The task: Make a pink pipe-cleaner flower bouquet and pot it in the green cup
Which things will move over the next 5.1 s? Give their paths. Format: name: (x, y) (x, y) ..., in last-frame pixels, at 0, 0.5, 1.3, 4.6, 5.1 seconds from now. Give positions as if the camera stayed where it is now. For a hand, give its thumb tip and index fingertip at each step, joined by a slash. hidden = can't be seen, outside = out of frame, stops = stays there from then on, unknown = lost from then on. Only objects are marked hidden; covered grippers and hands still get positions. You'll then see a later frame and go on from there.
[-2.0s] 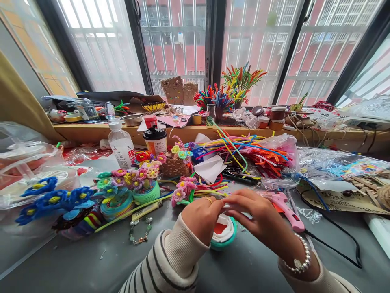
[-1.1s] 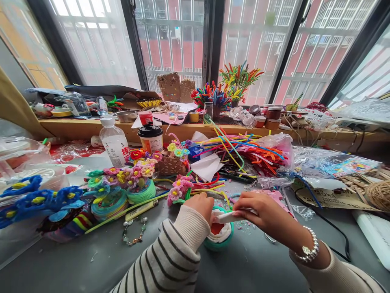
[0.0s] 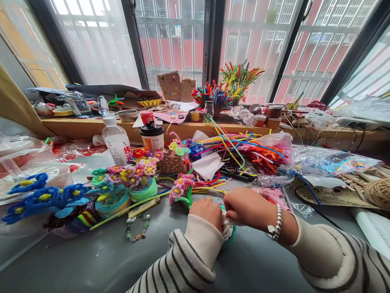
white tissue strip: (225, 217) (222, 217) (229, 218) (215, 214) (220, 214)
left hand: (219, 218)/(214, 216) (219, 211)/(213, 214) (216, 214)/(209, 209) (215, 226)/(206, 212) (219, 221)/(205, 213)
right hand: (231, 213)/(231, 214) (227, 211)/(227, 212) (228, 211)/(229, 212) (223, 219)/(224, 212) (227, 210)/(228, 210)

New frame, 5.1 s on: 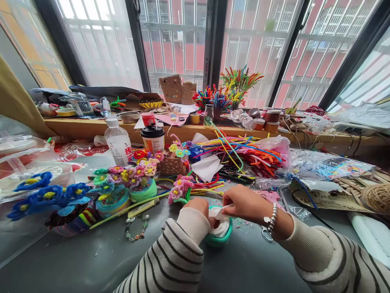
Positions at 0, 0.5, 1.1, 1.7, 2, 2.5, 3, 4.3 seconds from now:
white tissue strip: (218, 215) (215, 212) (218, 212) (216, 218) (213, 218) (216, 224) stops
left hand: (217, 222)/(204, 214) (214, 217)/(213, 208) (212, 215)/(208, 207) (215, 214)/(211, 205) (209, 220)/(208, 218) (219, 241)/(210, 230) (216, 242)/(210, 231) (224, 243)/(215, 226)
right hand: (225, 211)/(227, 211) (222, 213)/(223, 212) (224, 208)/(223, 208) (223, 216)/(215, 218) (216, 216)/(218, 217) (217, 218)/(219, 220) (219, 222)/(217, 223) (217, 223)/(224, 225)

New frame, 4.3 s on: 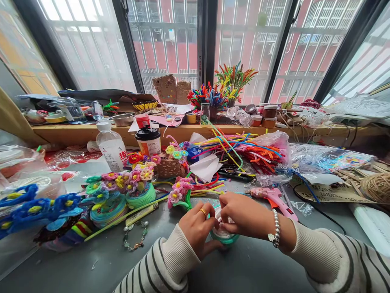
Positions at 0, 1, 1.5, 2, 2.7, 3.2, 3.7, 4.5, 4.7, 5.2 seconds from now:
green pipe-cleaner cup: (224, 233) (224, 232) (225, 230) (225, 231) (220, 226) stops
left hand: (227, 246)/(217, 228) (225, 247)/(218, 230) (227, 252)/(226, 232) (228, 253)/(228, 236) (225, 250)/(218, 226) (236, 250)/(223, 226) (223, 248)/(218, 223) (226, 250)/(216, 222) (225, 249)/(215, 225) (225, 252)/(220, 221)
right hand: (219, 226)/(226, 226) (222, 226)/(223, 228) (226, 216)/(224, 218) (222, 221)/(223, 222) (236, 233)/(222, 222) (232, 229)/(223, 221) (226, 246)/(218, 224) (224, 246)/(218, 227) (224, 244)/(217, 230) (229, 238)/(219, 223)

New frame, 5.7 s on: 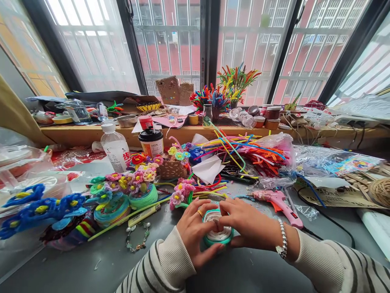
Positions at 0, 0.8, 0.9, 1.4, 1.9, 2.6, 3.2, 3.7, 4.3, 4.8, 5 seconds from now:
white tissue sheet: (208, 170) (206, 168) (208, 162) (226, 141) (229, 195) (221, 199) (224, 189) (223, 192) (221, 193) (223, 195) (224, 195)
left hand: (222, 247)/(223, 232) (224, 252)/(220, 233) (224, 252)/(221, 233) (221, 237)/(219, 225) (223, 188)/(225, 187) (214, 184)/(218, 181) (201, 190)/(200, 187) (194, 190)/(199, 191) (204, 194)/(197, 180) (201, 199)/(205, 195) (200, 199)/(206, 198)
right hand: (227, 246)/(220, 231) (213, 163)/(212, 165) (216, 154)/(215, 155) (236, 138)/(233, 142) (238, 181)/(230, 180) (241, 192)/(231, 185) (246, 187)/(241, 182) (249, 187)/(245, 191) (242, 192)/(233, 189) (243, 195)/(237, 192) (244, 195)/(239, 193)

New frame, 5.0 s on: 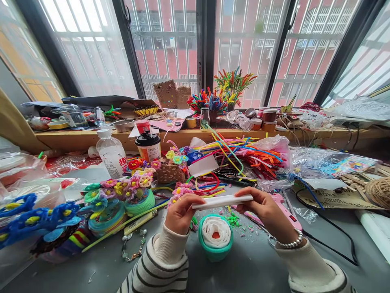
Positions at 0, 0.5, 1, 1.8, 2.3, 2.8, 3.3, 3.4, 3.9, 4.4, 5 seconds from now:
green pipe-cleaner cup: (216, 238) (216, 238) (216, 238) (226, 233) (228, 233) (230, 231) (230, 235) stops
white tissue sheet: (221, 201) (221, 204) (224, 212) (243, 196) (235, 205) (231, 213) (229, 214) (228, 213) (228, 212) (226, 214) (225, 214)
left hand: (198, 205)/(203, 203) (198, 204)/(206, 194) (217, 212)/(221, 209) (230, 249)/(228, 236) (237, 259)/(231, 234) (236, 254)/(231, 231) (225, 215)/(226, 213) (224, 217)/(224, 212) (221, 221)/(225, 206) (221, 224)/(225, 209) (220, 222)/(223, 213)
right hand: (242, 200)/(237, 198) (245, 203)/(241, 213) (232, 214)/(225, 209) (248, 198)/(243, 194) (241, 201)/(242, 207) (235, 211)/(235, 212) (231, 216)/(233, 216) (232, 213)/(232, 215) (234, 212)/(231, 214) (232, 214)/(228, 215) (230, 214)/(229, 216)

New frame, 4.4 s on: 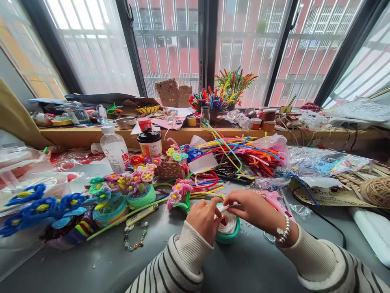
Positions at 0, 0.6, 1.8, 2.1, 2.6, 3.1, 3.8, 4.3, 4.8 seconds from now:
white tissue sheet: (223, 208) (223, 209) (237, 213) (236, 212) (240, 216) (230, 218) (240, 219) (216, 224) (218, 224)
left hand: (218, 218)/(222, 204) (218, 216)/(221, 208) (226, 238)/(232, 226) (223, 238)/(227, 223) (224, 239)/(227, 225) (216, 233)/(223, 225) (215, 225)/(222, 225) (213, 223)/(224, 221) (218, 221)/(222, 219)
right hand: (229, 209)/(225, 209) (227, 208)/(226, 210) (225, 217)/(226, 220) (227, 217)/(223, 221) (224, 215)/(222, 212) (226, 211)/(226, 210) (230, 210)/(225, 215) (225, 217)/(223, 218) (222, 216)/(225, 218)

